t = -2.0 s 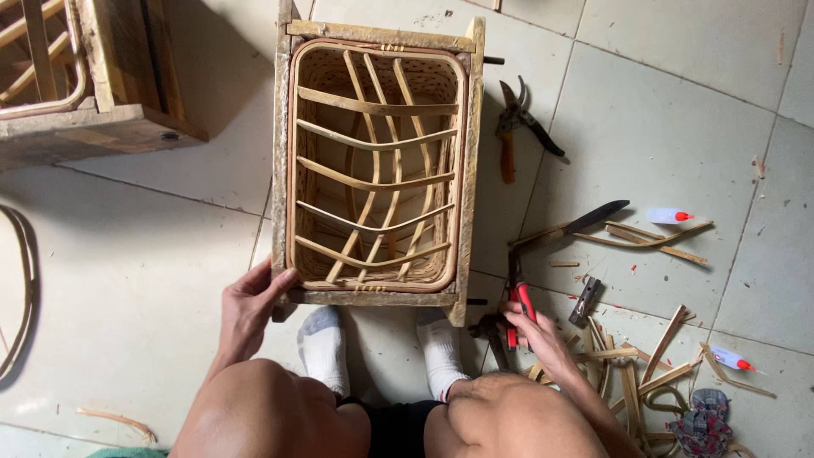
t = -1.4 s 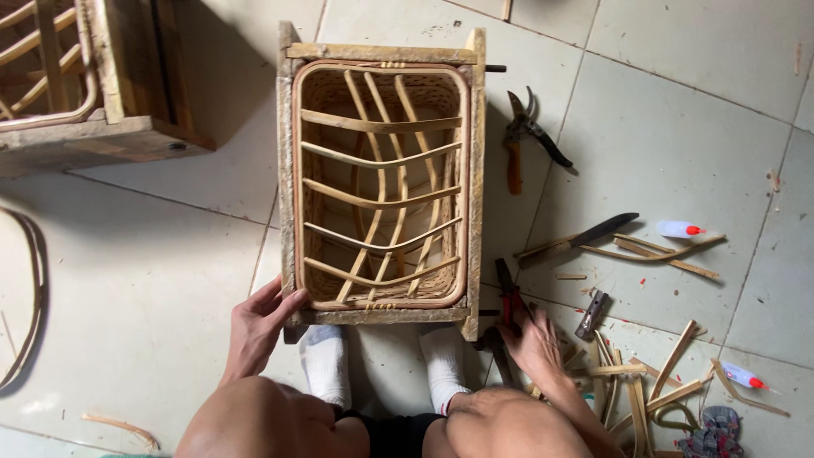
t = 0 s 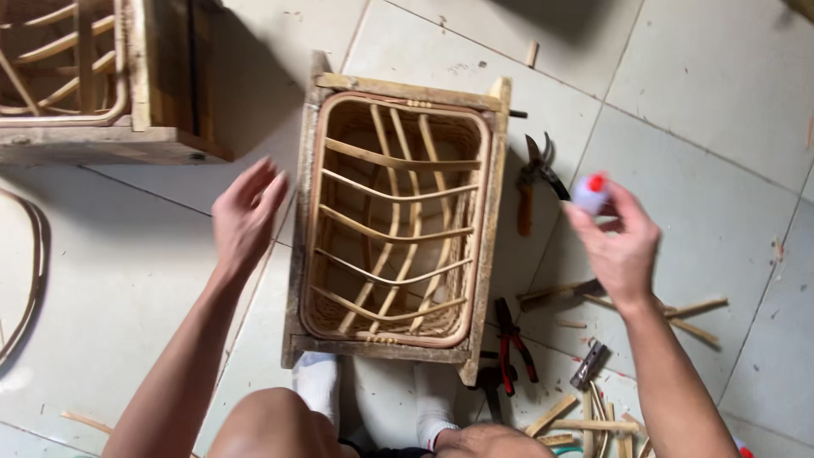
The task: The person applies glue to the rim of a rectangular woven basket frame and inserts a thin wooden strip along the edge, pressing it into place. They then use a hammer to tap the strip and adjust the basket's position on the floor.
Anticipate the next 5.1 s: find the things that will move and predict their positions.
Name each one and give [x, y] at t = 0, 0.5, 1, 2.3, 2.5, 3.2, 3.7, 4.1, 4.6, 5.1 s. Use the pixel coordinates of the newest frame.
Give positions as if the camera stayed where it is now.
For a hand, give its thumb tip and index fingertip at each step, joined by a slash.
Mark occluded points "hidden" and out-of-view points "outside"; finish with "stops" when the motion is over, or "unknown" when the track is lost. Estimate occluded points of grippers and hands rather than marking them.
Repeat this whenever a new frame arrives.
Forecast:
small glue bottle with red nozzle: [591, 193] [401, 103] [376, 92] [412, 98] [413, 99] [457, 99] [467, 106] [497, 157] [483, 192] [477, 208]
left hand: [281, 184]/[265, 162] [323, 115]/[293, 83] [319, 116]/[292, 82] [312, 115]/[291, 85] [310, 114]/[294, 85] [309, 113]/[301, 90] [307, 115]/[304, 93] [314, 117]/[305, 88] stops
right hand: [572, 210]/[593, 182] [405, 124]/[404, 93] [389, 105]/[383, 80] [426, 110]/[418, 88] [430, 111]/[423, 89] [465, 105]/[463, 86] [480, 119]/[476, 96] [489, 176]/[505, 165] [484, 192]/[479, 199] [480, 210]/[475, 218]

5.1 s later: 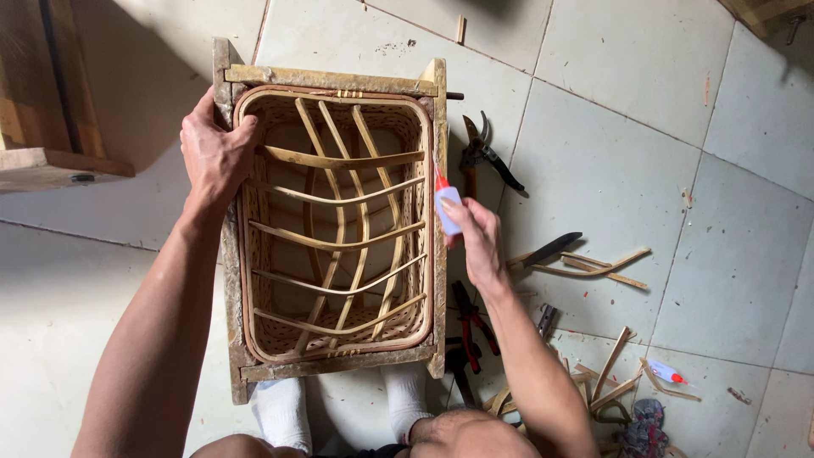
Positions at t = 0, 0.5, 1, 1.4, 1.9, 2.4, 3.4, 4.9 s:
small glue bottle with red nozzle: [448, 207] [445, 221] [449, 202] [449, 221] [442, 250] [447, 295] [480, 379] [449, 382]
left hand: [244, 120]/[231, 84] [247, 119]/[238, 87] [250, 119]/[235, 81] [245, 119]/[237, 84] [240, 119]/[232, 85] [243, 189]/[231, 160] [307, 385]/[263, 334] [299, 386]/[249, 340]
right hand: [451, 209]/[443, 215] [444, 219]/[442, 234] [448, 203]/[446, 212] [452, 222]/[445, 227] [445, 247]/[438, 256] [450, 295]/[443, 302] [470, 391]/[478, 367] [457, 392]/[451, 365]

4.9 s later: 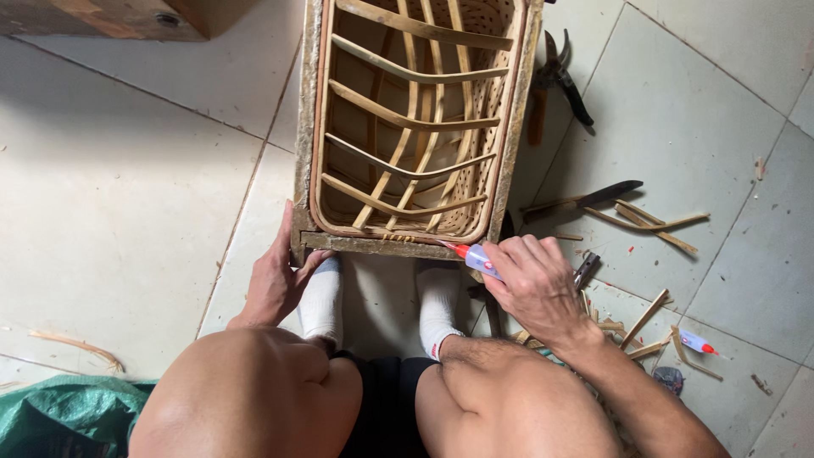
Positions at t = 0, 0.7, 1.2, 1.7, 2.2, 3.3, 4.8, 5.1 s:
small glue bottle with red nozzle: [481, 260] [438, 253] [404, 249] [369, 247] [353, 243] [289, 164] [299, 19] outside
left hand: [328, 254]/[287, 199] [318, 245]/[289, 200] [315, 244]/[286, 200] [313, 246]/[284, 201] [312, 245]/[284, 201] [300, 233]/[285, 202] [306, 225]/[291, 195] [306, 223]/[291, 193]
right hand: [487, 272]/[487, 241] [440, 264]/[441, 239] [412, 262]/[408, 233] [384, 266]/[375, 234] [369, 257]/[363, 234] [293, 143]/[278, 134] outside outside

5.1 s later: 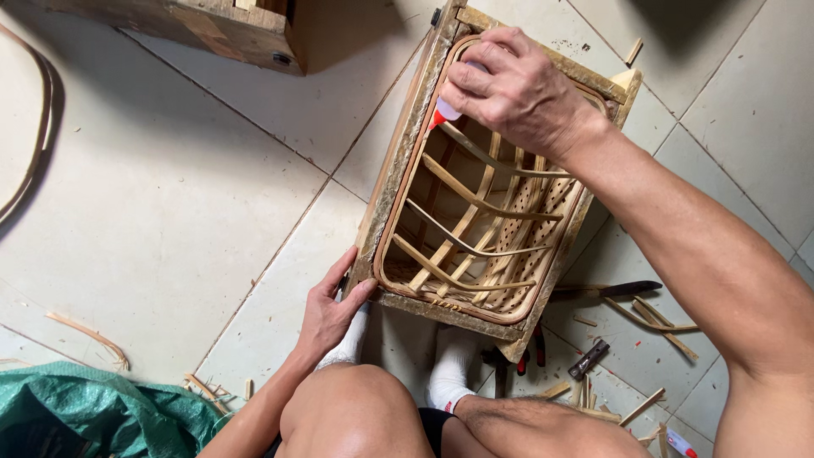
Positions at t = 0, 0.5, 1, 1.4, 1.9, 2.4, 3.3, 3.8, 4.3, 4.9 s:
small glue bottle with red nozzle: [446, 109] [474, 63] [480, 42] [495, 15] [546, 62] [531, 60] [572, 93] [602, 104] [631, 112] [640, 142]
left hand: [372, 285]/[356, 249] [371, 289]/[356, 252] [369, 290]/[354, 252] [367, 287]/[353, 250] [363, 284]/[350, 246] [363, 283]/[348, 246] [356, 279]/[346, 244] [350, 278]/[339, 247] [343, 280]/[330, 251] [337, 281]/[324, 255]
right hand: [463, 88]/[448, 87] [491, 42]/[481, 41] [498, 23]/[492, 18] outside [544, 77]/[561, 48] [540, 76]/[552, 51] [581, 105]/[589, 91] [606, 114]/[617, 96] [631, 124]/[644, 109] [631, 154]/[650, 141]

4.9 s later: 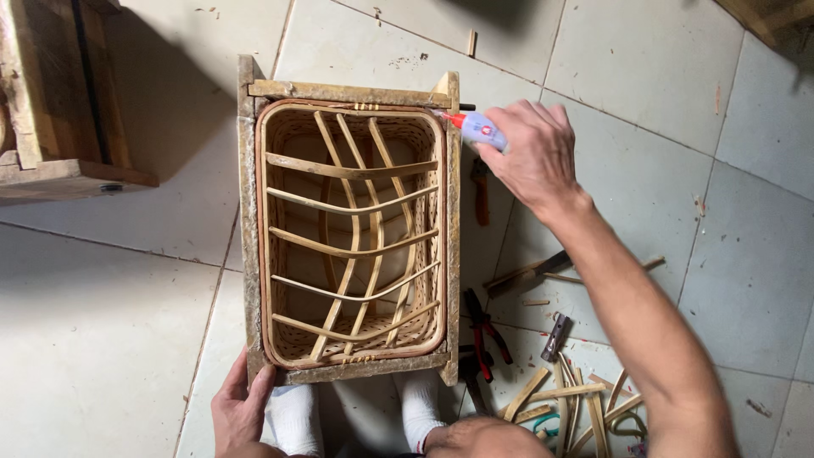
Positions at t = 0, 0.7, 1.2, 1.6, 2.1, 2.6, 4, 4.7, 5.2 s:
small glue bottle with red nozzle: [480, 129] [464, 190] [462, 225] [458, 235] [463, 273] [473, 326] [495, 370] [495, 368] [451, 390]
left hand: [268, 370]/[253, 345] [268, 370]/[256, 349] [269, 369]/[256, 349] [267, 373]/[254, 350] [272, 372]/[258, 347] [281, 372]/[269, 344] [310, 397]/[267, 348] [311, 395]/[269, 349] [302, 392]/[267, 340]
right hand: [478, 143]/[488, 124] [470, 184]/[458, 198] [468, 223]/[457, 229] [463, 231]/[455, 241] [469, 270]/[460, 278] [479, 325]/[468, 329] [504, 380]/[499, 355] [506, 379]/[499, 353] [460, 403]/[457, 377]

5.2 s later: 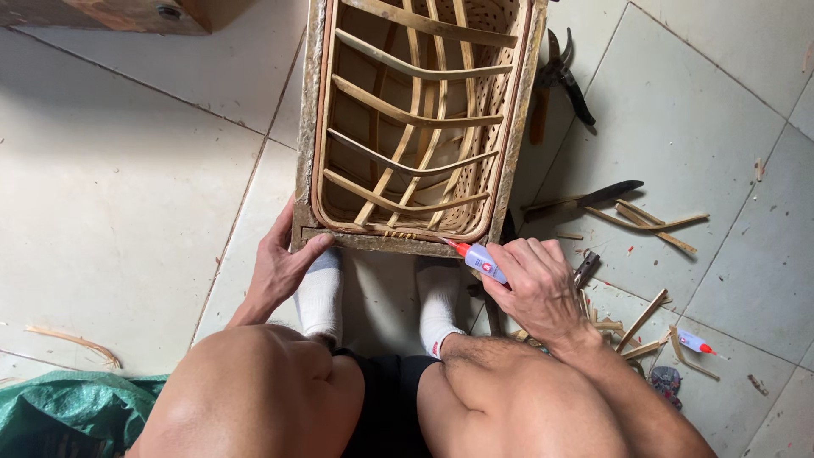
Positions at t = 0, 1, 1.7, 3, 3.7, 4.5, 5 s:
small glue bottle with red nozzle: [481, 260] [441, 248] [394, 239] [305, 165] [321, 72] outside outside
left hand: [330, 238]/[301, 187] [333, 240]/[298, 189] [329, 240]/[294, 191] [312, 225]/[294, 192] [316, 223]/[298, 189] [319, 222]/[300, 186] [319, 217]/[297, 180]
right hand: [486, 274]/[490, 245] [448, 264]/[446, 234] [405, 258]/[401, 228] [318, 150]/[295, 140] [333, 50]/[313, 47] outside outside

